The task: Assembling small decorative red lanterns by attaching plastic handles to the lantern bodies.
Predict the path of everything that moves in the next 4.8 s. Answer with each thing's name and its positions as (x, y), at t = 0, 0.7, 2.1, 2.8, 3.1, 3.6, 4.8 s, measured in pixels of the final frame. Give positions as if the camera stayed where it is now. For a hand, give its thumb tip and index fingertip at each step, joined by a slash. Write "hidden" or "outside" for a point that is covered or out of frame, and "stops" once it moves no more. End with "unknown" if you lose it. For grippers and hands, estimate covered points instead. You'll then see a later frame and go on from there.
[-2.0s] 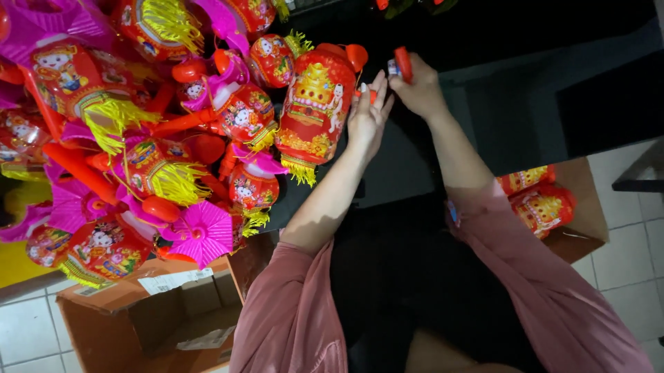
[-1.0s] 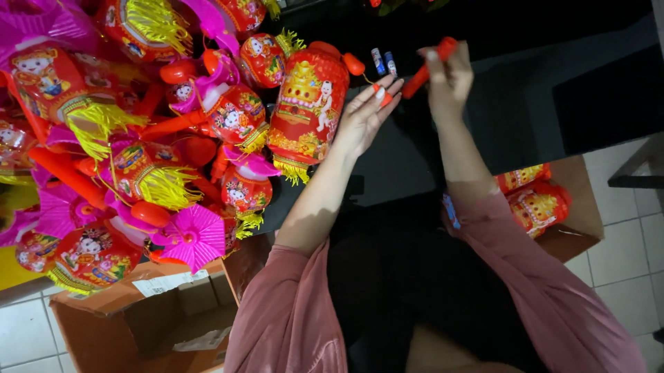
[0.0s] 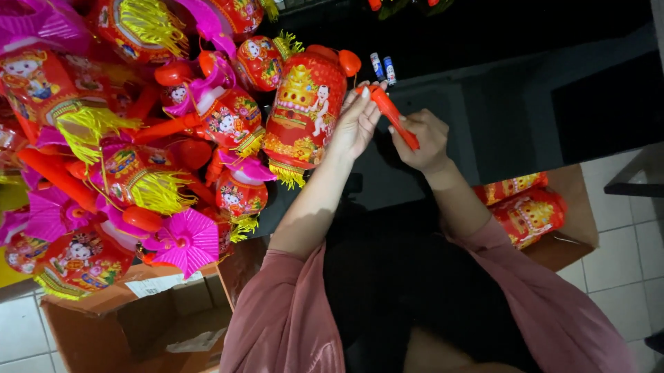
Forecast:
red cylindrical lantern with yellow tassel: (306, 110) (306, 110) (306, 110) (306, 110) (306, 110) (306, 110) (352, 135)
red plastic lantern handle: (393, 116) (402, 113) (399, 113) (401, 111) (400, 112) (400, 111) (428, 114)
left hand: (367, 91)/(369, 83) (378, 95)/(373, 78) (383, 100)/(373, 80) (381, 100)/(372, 82) (382, 100)/(373, 83) (382, 101)/(374, 84) (398, 160)/(373, 105)
right hand: (393, 123)/(398, 120) (404, 123)/(406, 110) (394, 121)/(408, 109) (398, 118)/(408, 107) (393, 122)/(409, 104) (392, 126)/(406, 108) (435, 119)/(415, 116)

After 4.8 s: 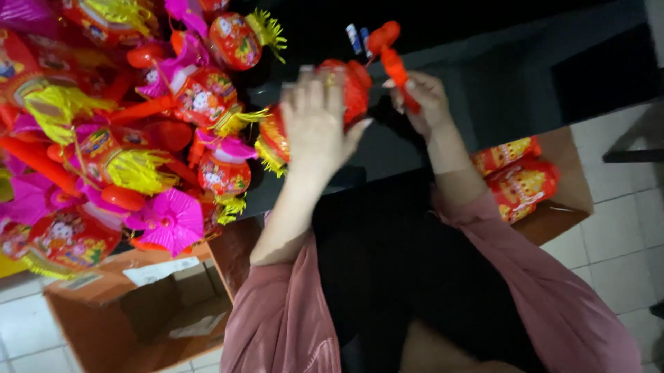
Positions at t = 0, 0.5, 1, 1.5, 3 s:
red cylindrical lantern with yellow tassel: (322, 104) (336, 103) (387, 99) (565, 186) (528, 166)
red plastic lantern handle: (399, 79) (379, 77) (448, 75) hidden (525, 210)
left hand: (369, 126)/(337, 70) (352, 131)/(305, 76) (416, 130)/(392, 83) (594, 180)/(593, 161) (508, 229)/(521, 221)
right hand: (406, 83)/(388, 83) (396, 102)/(388, 81) (451, 101)/(455, 71) (577, 202)/(571, 185) (519, 200)/(535, 202)

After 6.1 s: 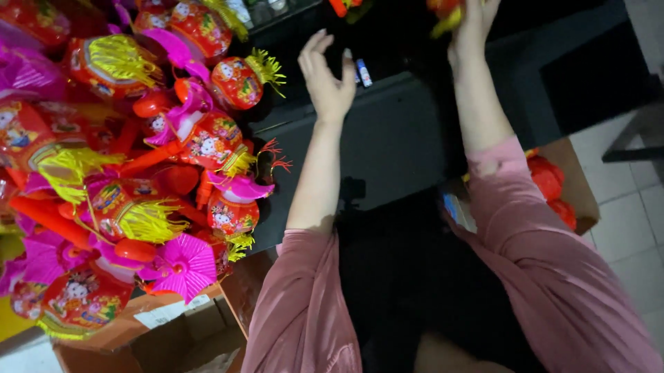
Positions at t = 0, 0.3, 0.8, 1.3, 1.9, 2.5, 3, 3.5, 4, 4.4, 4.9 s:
red cylindrical lantern with yellow tassel: (446, 10) (483, 54) (371, 110) (347, 152) (327, 97) (336, 85) (325, 98) (320, 97) (326, 76) stops
red plastic lantern handle: hidden hidden hidden hidden (373, 76) (374, 86) (362, 95) (367, 116) (369, 102) stops
left hand: (343, 53)/(330, 38) (377, 70)/(364, 54) (377, 176)/(326, 83) (299, 160)/(302, 99) (283, 109)/(320, 88) (295, 88)/(296, 71) (313, 106)/(303, 76) (283, 87)/(313, 77) (286, 89)/(290, 63) (320, 110)/(296, 62) (315, 106)/(296, 69)
right hand: outside (499, 80)/(515, 47) (435, 181)/(440, 122) (366, 101)/(350, 68) (395, 67)/(346, 27) (364, 70)/(340, 53) (346, 81)/(328, 65) (350, 86)/(325, 70) (352, 88)/(330, 56) (352, 92)/(335, 46) (349, 88)/(332, 46)

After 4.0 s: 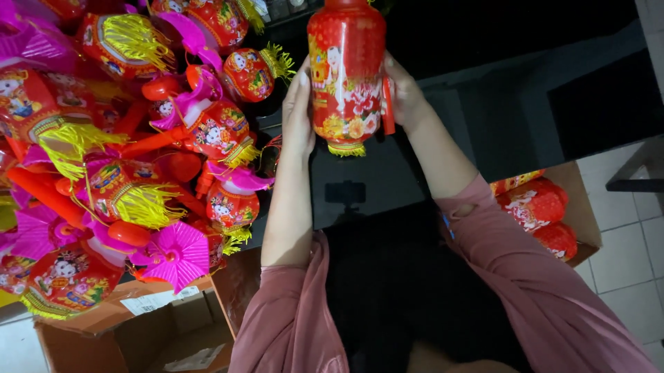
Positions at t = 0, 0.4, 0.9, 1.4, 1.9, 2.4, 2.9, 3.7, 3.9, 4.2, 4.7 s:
red cylindrical lantern with yellow tassel: (347, 73) (350, 78) (350, 76) (370, 62) (376, 61) (377, 67) (346, 94) (351, 107) (351, 101) (351, 104) (352, 94)
red plastic lantern handle: (388, 104) (387, 107) (389, 104) (401, 98) (404, 98) (406, 108) (394, 116) (396, 113) (396, 111) (398, 102) (401, 81)
left hand: (306, 81)/(311, 56) (338, 106)/(318, 55) (332, 101)/(317, 62) (348, 122)/(337, 68) (363, 142)/(367, 112) (365, 144)/(354, 146) (314, 109)/(331, 75) (330, 124)/(332, 72) (338, 136)/(334, 71) (335, 132)/(326, 74) (357, 136)/(338, 80)
right hand: (372, 87)/(353, 52) (372, 91)/(359, 43) (371, 86)/(357, 42) (398, 64)/(374, 34) (406, 64)/(381, 35) (398, 67)/(376, 45) (378, 79)/(362, 75) (386, 100)/(361, 64) (387, 99)/(368, 72) (385, 102)/(367, 84) (390, 84)/(380, 54)

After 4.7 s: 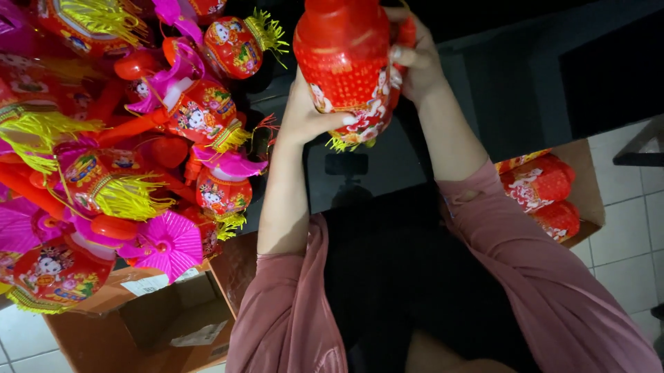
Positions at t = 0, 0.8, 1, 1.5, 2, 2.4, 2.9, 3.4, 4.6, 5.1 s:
red cylindrical lantern with yellow tassel: (348, 67) (375, 119) (375, 116) (395, 110) (392, 108) (387, 134) (345, 136) (352, 94) (313, 88) (286, 88)
red plastic lantern handle: (403, 52) (431, 125) (424, 125) (447, 119) (446, 109) (448, 106) (414, 121) (406, 109) (388, 118) (375, 98)
left hand: (353, 116)/(331, 51) (359, 127)/(361, 93) (364, 117)/(358, 97) (389, 114)/(379, 101) (390, 110)/(381, 107) (403, 165)/(365, 111) (344, 145)/(294, 90) (361, 138)/(309, 69) (316, 129)/(259, 98) (407, 158)/(407, 156)
right hand: (389, 55)/(379, 20) (381, 125)/(386, 85) (379, 122)/(376, 93) (390, 119)/(391, 106) (394, 112)/(395, 105) (394, 118)/(398, 99) (407, 136)/(377, 77) (381, 109)/(378, 59) (371, 109)/(361, 69) (375, 107)/(365, 68)

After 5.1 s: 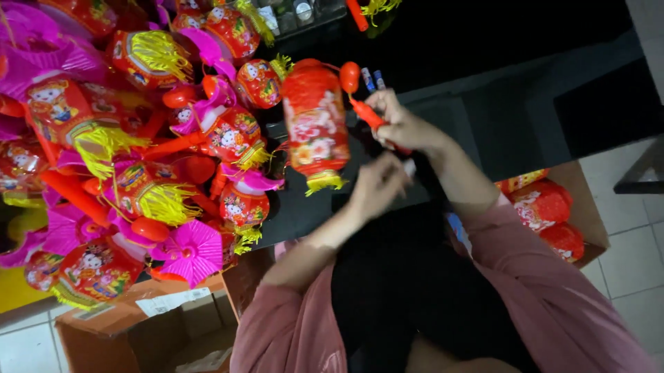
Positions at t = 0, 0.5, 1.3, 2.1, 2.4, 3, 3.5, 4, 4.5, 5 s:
red plastic lantern handle: (378, 124) (378, 112) (384, 105) (384, 108) (385, 104) (384, 104) (384, 99) (392, 103) stops
left hand: (407, 174)/(407, 172) (378, 107)/(369, 96) (363, 108)/(361, 94) (358, 106)/(360, 97) (359, 105)/(361, 95) (361, 101)/(364, 94) (361, 103)/(359, 99) (366, 104)/(362, 104) (364, 101)/(357, 106) (364, 102)/(355, 106)
right hand: (378, 132)/(368, 100) (387, 120)/(384, 107) (403, 98)/(416, 112) (407, 115)/(415, 117) (410, 99)/(421, 113) (411, 91)/(422, 111) (414, 89)/(411, 87) (408, 100)/(415, 106) (408, 96)/(418, 107) (406, 95)/(416, 100)

